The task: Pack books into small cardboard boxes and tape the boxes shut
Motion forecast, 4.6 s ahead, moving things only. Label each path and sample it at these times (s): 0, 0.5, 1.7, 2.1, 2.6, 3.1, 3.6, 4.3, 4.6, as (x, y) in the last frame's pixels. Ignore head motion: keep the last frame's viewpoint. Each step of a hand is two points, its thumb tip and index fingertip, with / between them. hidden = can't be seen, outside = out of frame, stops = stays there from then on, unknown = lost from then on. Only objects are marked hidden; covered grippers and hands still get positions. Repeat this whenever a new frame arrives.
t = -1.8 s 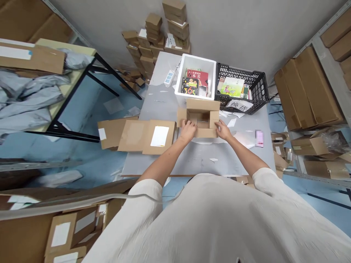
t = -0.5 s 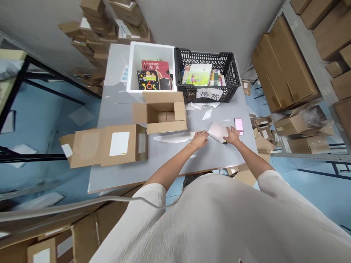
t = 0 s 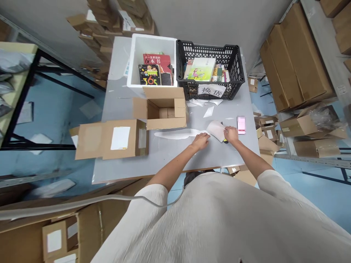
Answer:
translucent white wrapping sheet: (216, 131) (217, 131) (204, 139) (204, 138) (201, 143) (207, 142) (206, 141) (203, 136) (193, 125)
small orange book: (217, 130) (217, 128) (210, 131) (209, 129) (208, 132) (209, 133) (209, 133) (211, 128) (209, 126)
left hand: (207, 141)/(210, 138) (202, 139)/(206, 138) (190, 144)/(194, 144) (192, 143)/(195, 142) (195, 144)/(197, 143) (201, 146)/(203, 141) (205, 147)/(205, 142) (198, 140)/(202, 139) (194, 133)/(198, 132)
right hand: (225, 131)/(223, 131) (209, 137)/(207, 138) (212, 138)/(211, 136) (214, 135)/(212, 136) (210, 141)/(207, 139) (216, 137)/(217, 136) (213, 137)/(216, 136) (217, 130)/(218, 131) (207, 123)/(208, 131)

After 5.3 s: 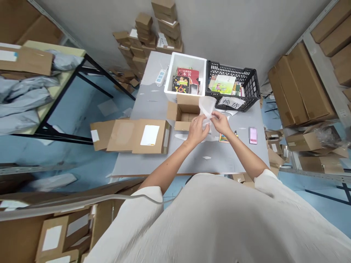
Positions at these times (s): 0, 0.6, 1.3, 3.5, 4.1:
translucent white wrapping sheet: (207, 110) (187, 103) (189, 108) (176, 110) (176, 110)
left hand: (207, 124)/(208, 117) (186, 125)/(188, 114) (184, 119)/(189, 112) (219, 151)/(219, 144) (219, 144)/(223, 140)

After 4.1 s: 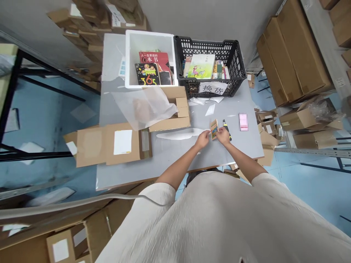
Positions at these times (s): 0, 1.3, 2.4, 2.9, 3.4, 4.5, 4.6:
small orange book: (214, 129) (212, 133) (203, 136) (205, 138) (208, 139) (207, 92) (206, 88)
left hand: (208, 137)/(211, 132) (211, 141)/(210, 133) (201, 143)/(200, 138) (204, 145)/(202, 143) (203, 145)/(204, 142) (199, 103)/(199, 98) (198, 98)/(198, 93)
right hand: (217, 133)/(217, 131) (215, 139)/(215, 136) (209, 141)/(208, 138) (211, 144)/(210, 143) (211, 146)/(211, 145) (212, 99)/(213, 98) (211, 94)/(212, 93)

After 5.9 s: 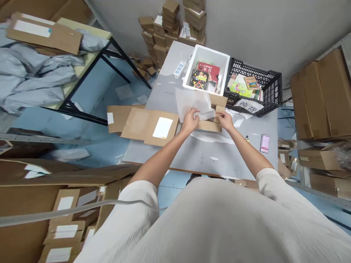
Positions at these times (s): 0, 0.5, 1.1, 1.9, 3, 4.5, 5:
open small cardboard box: (207, 113) (207, 113) (206, 112) (209, 113) (230, 122) (291, 199) (283, 180)
translucent white wrapping sheet: (194, 104) (198, 104) (202, 108) (206, 108) (228, 118) (320, 219) hidden
left hand: (196, 118)/(201, 111) (191, 119)/(192, 106) (206, 119)/(206, 120) (195, 115)/(198, 109) (215, 128)/(219, 122) (308, 205)/(310, 199) (294, 190)/(298, 187)
right hand: (217, 116)/(215, 113) (207, 114)/(208, 110) (217, 121)/(216, 117) (219, 124)/(220, 118) (240, 137)/(241, 132) (318, 233)/(320, 230) (299, 207)/(298, 201)

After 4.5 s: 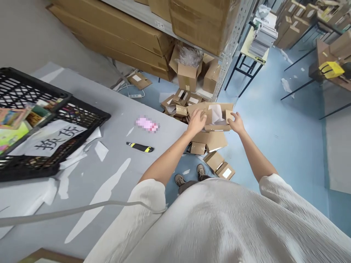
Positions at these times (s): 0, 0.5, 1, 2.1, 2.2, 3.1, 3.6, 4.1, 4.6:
open small cardboard box: (214, 117) (199, 115) (196, 111) stops
taped cardboard box with white label: outside outside outside outside outside outside (43, 252) (86, 200) (96, 189)
left hand: (205, 117)/(204, 111) (192, 122)/(192, 115) (151, 145)/(149, 137) outside outside outside outside/(48, 262) (84, 218)/(80, 209) (73, 214)/(59, 211)
right hand: (227, 119)/(228, 114) (209, 122)/(207, 119) (169, 134)/(165, 132) (60, 252)/(56, 251) (54, 257)/(51, 257) outside (55, 226)/(48, 218) (108, 178)/(105, 171) (102, 168)/(97, 161)

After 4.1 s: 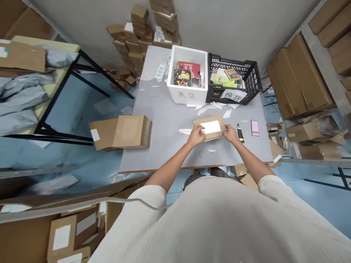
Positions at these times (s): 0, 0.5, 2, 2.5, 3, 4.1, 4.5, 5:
taped cardboard box with white label: (210, 128) (213, 128) (215, 125) (215, 128) (216, 123) (216, 129) (216, 122) (215, 127)
left hand: (203, 134)/(206, 129) (201, 127)/(200, 120) (202, 125)/(199, 118) (203, 131)/(202, 118) (204, 124)/(204, 121) unknown
right hand: (224, 131)/(224, 126) (226, 124)/(225, 118) (228, 125)/(230, 120) (228, 128)/(228, 117) (228, 128)/(230, 120) (227, 127)/(229, 119) (231, 122)/(234, 118) (229, 129)/(230, 127)

